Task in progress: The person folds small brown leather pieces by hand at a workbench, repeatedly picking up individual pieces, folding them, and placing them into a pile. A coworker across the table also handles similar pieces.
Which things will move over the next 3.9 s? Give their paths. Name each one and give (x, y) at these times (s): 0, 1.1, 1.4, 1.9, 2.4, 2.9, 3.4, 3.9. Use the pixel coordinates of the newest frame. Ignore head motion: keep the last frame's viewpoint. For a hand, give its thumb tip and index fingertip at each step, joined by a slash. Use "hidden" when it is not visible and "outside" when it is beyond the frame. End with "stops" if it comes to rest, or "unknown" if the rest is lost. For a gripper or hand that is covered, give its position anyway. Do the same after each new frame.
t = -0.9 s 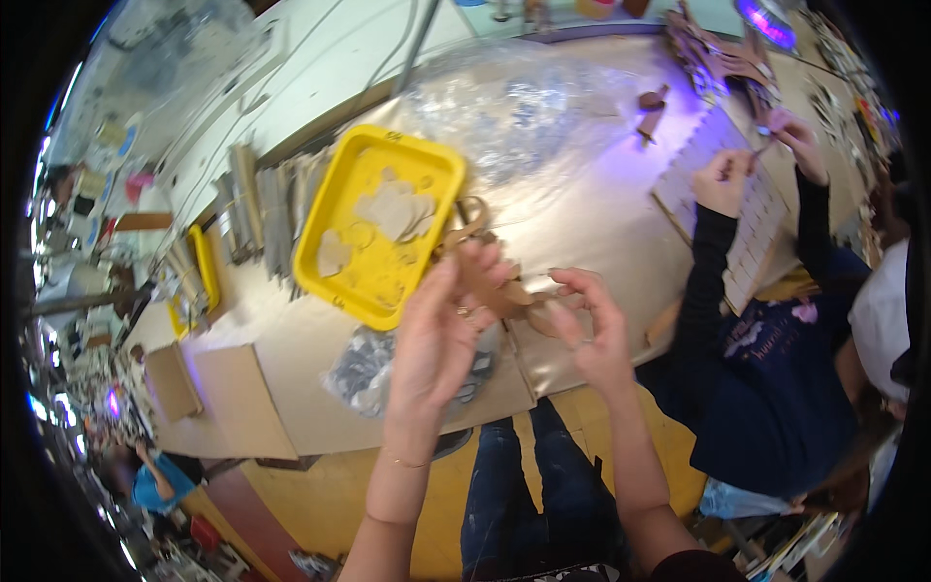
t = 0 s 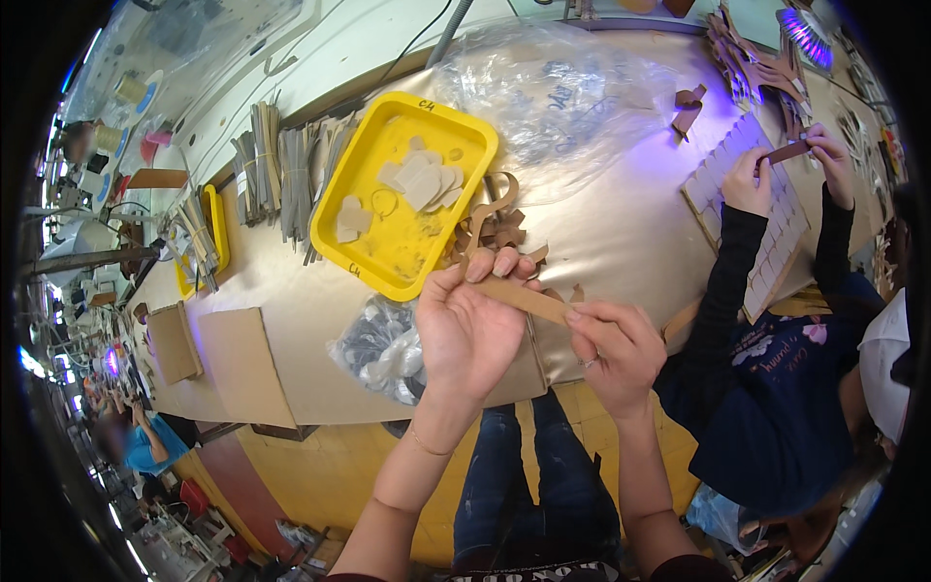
brown leather strip: (524, 300) (556, 310) (556, 306) (557, 307) (561, 304) (563, 305) (573, 317) (573, 321)
left hand: (455, 257)/(472, 275) (519, 301)/(503, 246) (519, 298)/(495, 247) (509, 292)/(487, 247) (516, 290)/(484, 246) (511, 296)/(485, 262) (526, 321)/(538, 290) (515, 322)/(532, 307)
right hand: (572, 325)/(575, 315) (603, 336)/(609, 322) (614, 331)/(616, 317) (614, 352)/(618, 321) (612, 335)/(621, 318) (617, 327)/(626, 310) (627, 328)/(634, 319) (620, 333)/(628, 324)

